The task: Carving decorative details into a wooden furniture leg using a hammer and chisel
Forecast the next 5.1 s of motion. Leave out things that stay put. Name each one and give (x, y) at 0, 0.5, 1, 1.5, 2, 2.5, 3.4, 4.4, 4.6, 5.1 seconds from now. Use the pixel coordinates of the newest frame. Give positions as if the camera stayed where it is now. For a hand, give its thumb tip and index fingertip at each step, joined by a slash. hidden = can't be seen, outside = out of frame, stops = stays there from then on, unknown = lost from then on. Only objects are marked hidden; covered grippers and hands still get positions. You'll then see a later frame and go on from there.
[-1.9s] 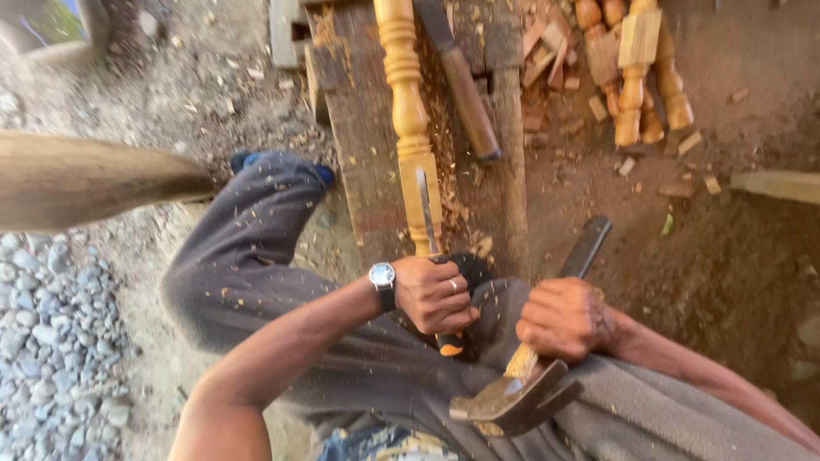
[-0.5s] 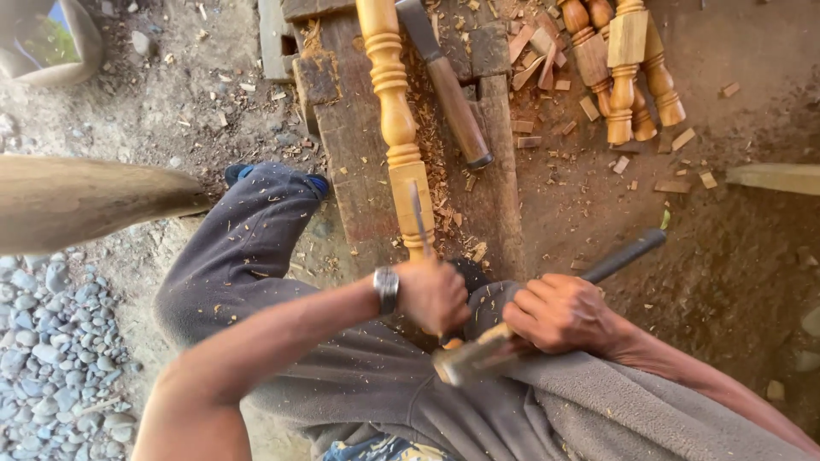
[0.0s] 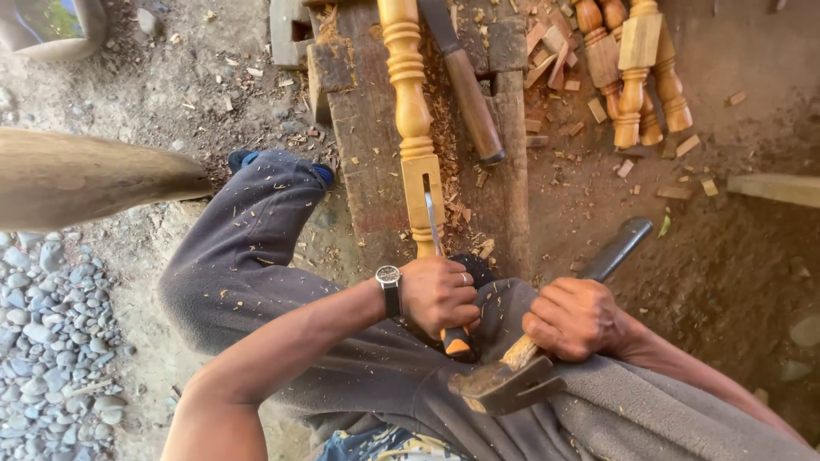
narrow chisel with orange and black handle: (442, 262) (447, 262) (454, 260) (444, 259) (442, 256) (436, 257) (416, 155) (456, 182) (465, 202) (472, 182)
claw hammer with black grip: (538, 336) (552, 337) (547, 319) (527, 314) (532, 330) (543, 319) (565, 307) (620, 247) (633, 260) (623, 258)
left hand: (475, 321)/(461, 311) (463, 313)/(464, 303) (484, 302)/(470, 301) (462, 308)/(459, 297) (469, 295)/(456, 288) (460, 300)/(450, 292) (469, 162)/(438, 180) (492, 195)/(462, 201) (502, 213)/(475, 214) (500, 193)/(470, 195)
right hand: (529, 326)/(533, 318) (523, 331)/(544, 325) (521, 317)/(541, 314) (502, 326)/(522, 313) (515, 327)/(528, 315) (542, 318)/(538, 305) (542, 296)/(554, 303) (612, 265)/(610, 273) (619, 278)/(600, 266) (604, 275)/(609, 278)

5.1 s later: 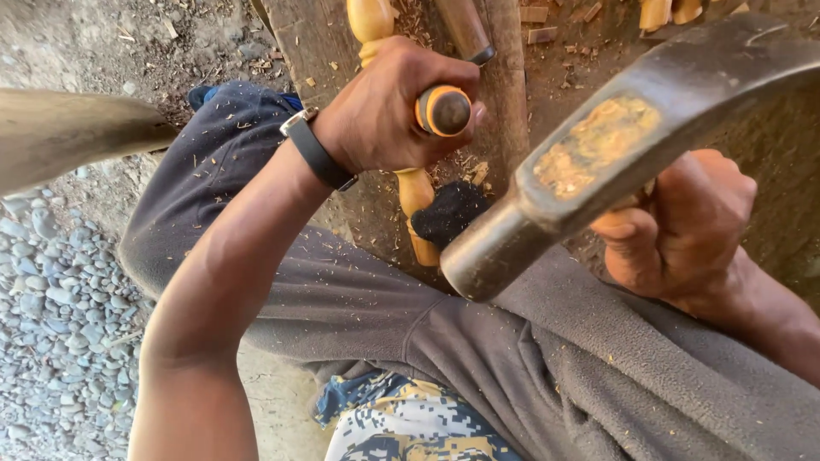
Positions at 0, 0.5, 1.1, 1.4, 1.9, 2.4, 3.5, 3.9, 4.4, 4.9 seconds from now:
narrow chisel with orange and black handle: (441, 113) (423, 119) outside (234, 5) (329, 14) outside outside (364, 6) (372, 38) (358, 33)
claw hammer with black grip: (634, 192) (551, 160) (607, 152) (615, 146) (601, 141) (582, 88) outside outside outside (567, 139)
left hand: (478, 121)/(439, 129) (479, 156)/(471, 126) (269, 18)/outside (313, 4)/outside (390, 9)/(363, 17) outside/(394, 8) (406, 2)/(393, 10) (414, 9)/(401, 12) (407, 7)/outside outside/(365, 9)
right hand: (606, 219)/(617, 217) (527, 179)/(575, 172) (587, 170)/(614, 201) (598, 165)/(603, 186) (583, 163)/(590, 185) (545, 110)/(581, 103) outside outside outside (556, 155)/(562, 150)

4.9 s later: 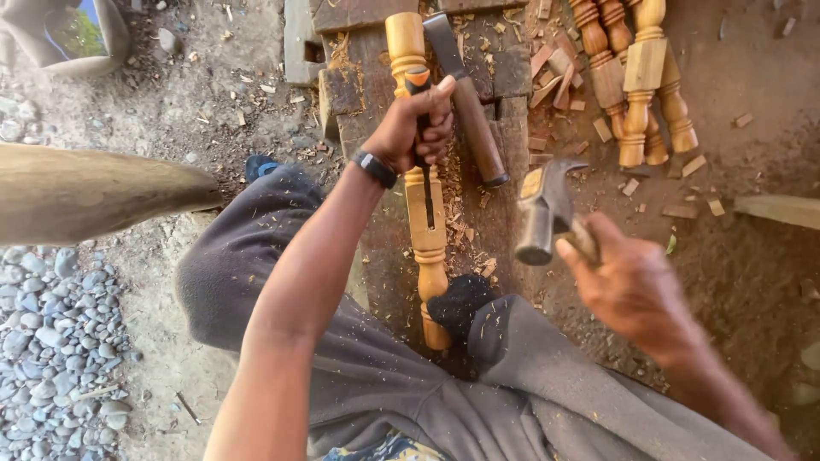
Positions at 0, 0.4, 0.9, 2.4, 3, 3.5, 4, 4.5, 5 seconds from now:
narrow chisel with orange and black handle: (422, 134) (407, 133) (395, 164) (450, 245) (446, 186) (448, 234) (444, 235) (482, 229) (468, 202)
claw hammer with black grip: (583, 241) (588, 264) (579, 259) (554, 271) (595, 264) (602, 272) (550, 266) (591, 262) (545, 265)
left hand: (448, 89)/(430, 119) (421, 80)/(413, 106) (425, 147)/(415, 156) (476, 270)/(464, 254) (494, 187)/(469, 196) (488, 252)/(461, 243) (468, 254)/(469, 239) (512, 252)/(514, 238) (480, 276)/(488, 249)
right hand: (573, 252)/(578, 249) (568, 282)/(564, 244) (564, 277)/(567, 266) (557, 253)/(565, 255) (583, 252)/(594, 262) (594, 257)/(598, 268) (566, 257)/(565, 263) (586, 258)/(592, 254) (552, 239)/(562, 251)

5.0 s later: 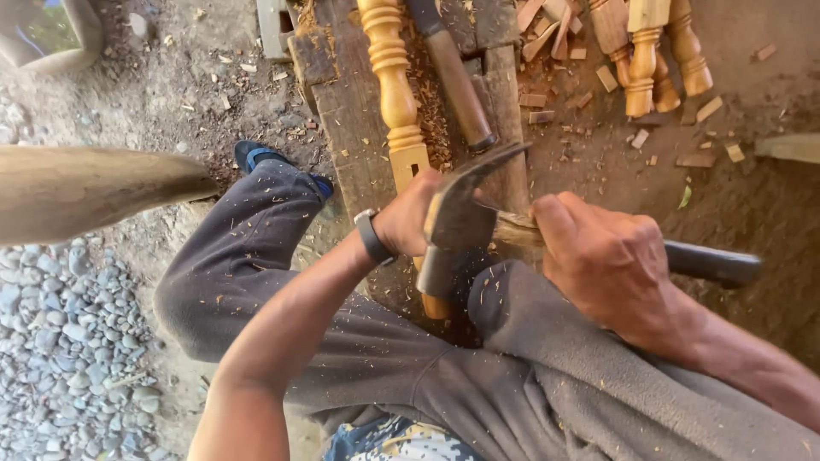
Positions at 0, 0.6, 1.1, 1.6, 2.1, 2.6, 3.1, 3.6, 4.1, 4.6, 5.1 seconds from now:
narrow chisel with orange and black handle: (444, 174) (414, 133) (419, 140) (446, 251) (443, 268) (442, 254) (443, 252) (447, 258) (439, 249) (212, 245) (257, 185)
claw hammer with black grip: (536, 236) (578, 240) (568, 240) (576, 249) (586, 267) (584, 253) (584, 252) (588, 250) (607, 265) (548, 267) (487, 256)
left hand: (465, 252)/(476, 223) (451, 149)/(445, 122) (461, 134)/(452, 150) (481, 278)/(464, 285) (491, 311)/(464, 316) (484, 285)/(459, 290) (478, 303)/(463, 295) (494, 305)/(474, 304) (466, 320)/(460, 290) (283, 238)/(268, 233) (321, 185)/(313, 182)
right hand: (542, 207)/(552, 219) (590, 214)/(597, 221) (594, 221)/(596, 218) (595, 217)/(606, 231) (592, 227)/(602, 236) (595, 227)/(602, 230) (601, 231)/(606, 233) (600, 227)/(609, 229) (600, 223)/(611, 227) (541, 222)/(558, 213) (507, 211)/(534, 201)

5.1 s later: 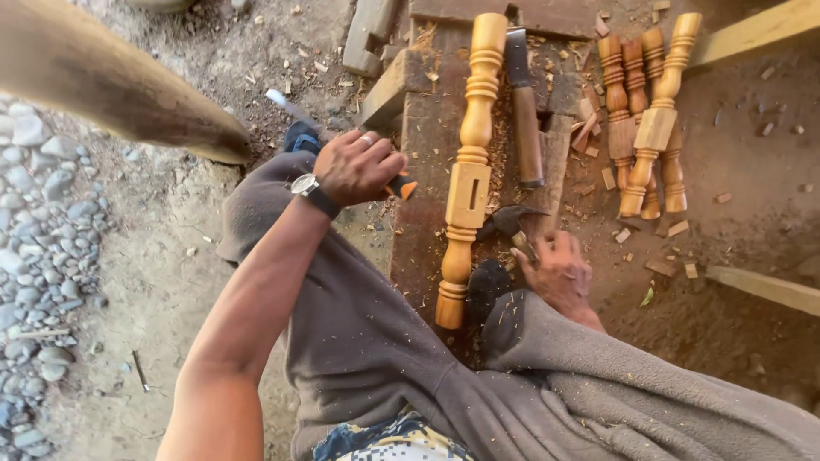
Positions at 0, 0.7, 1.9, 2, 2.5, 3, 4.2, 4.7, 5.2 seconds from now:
turned light wooden furniture leg with mortise: (473, 159) (473, 159) (473, 159) (467, 145) (435, 142) (436, 139) outside (287, 36) (275, 93)
narrow chisel with orange and black handle: (343, 146) (570, 193) (544, 205) (541, 202) (539, 200) (543, 201) hidden hidden (663, 356)
claw hammer with black grip: (532, 254) (521, 240) stops
left hand: (400, 163)/(391, 160) (513, 268)/(521, 249) (428, 279)/(424, 253) (455, 278)/(426, 245) (428, 280)/(416, 250) (435, 276)/(409, 244) (357, 183)/(318, 127) unknown
right hand: (517, 246)/(540, 245) (502, 285)/(497, 275) (478, 283)/(479, 256) stops

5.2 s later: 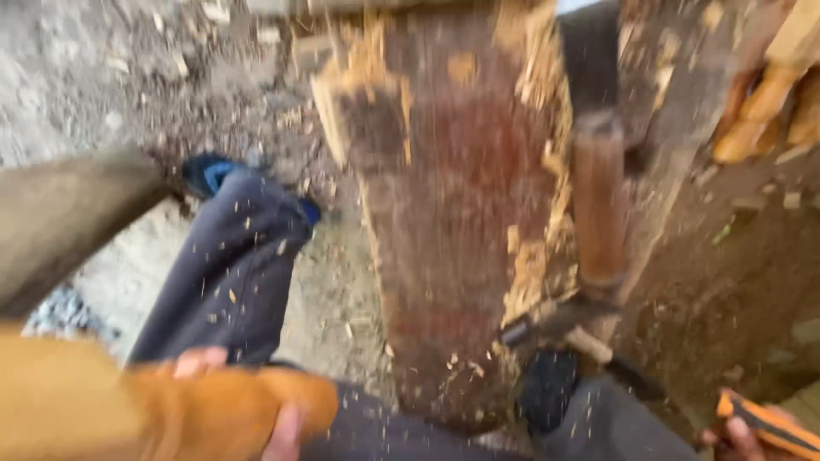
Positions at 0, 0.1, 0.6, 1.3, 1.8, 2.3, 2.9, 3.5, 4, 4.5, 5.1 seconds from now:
turned light wooden furniture leg with mortise: (51, 403) (70, 329) (109, 287) (448, 191) (429, 219) (488, 350) stops
narrow chisel with orange and black handle: (775, 429) (776, 412) (814, 440) outside outside outside (809, 370) (542, 254) stops
claw hammer with black grip: (593, 348) (593, 348) (593, 348) (593, 348) (593, 348) (593, 348) (593, 348) (593, 348) (547, 310) (550, 319) (553, 332)
wide chisel with brown wooden handle: (596, 147) (596, 147) (596, 147) (596, 147) (596, 147) (596, 147) (556, 127) hidden outside outside outside
left hand: (297, 402)/(283, 401) (304, 363)/(310, 390) (388, 429)/(324, 405) (462, 313)/(422, 279) (471, 316)/(423, 291) (481, 375)/(516, 378) (532, 147)/(584, 131) outside outside outside outside
right hand: (747, 412)/(758, 394) (738, 418)/(761, 395) (748, 410)/(789, 387) (777, 436)/outside (670, 440)/(707, 392) (562, 443)/(573, 372) (612, 324)/(621, 290) (552, 307)/(580, 277) (531, 313)/(560, 302) (530, 318)/(563, 312) (533, 329)/(560, 321)

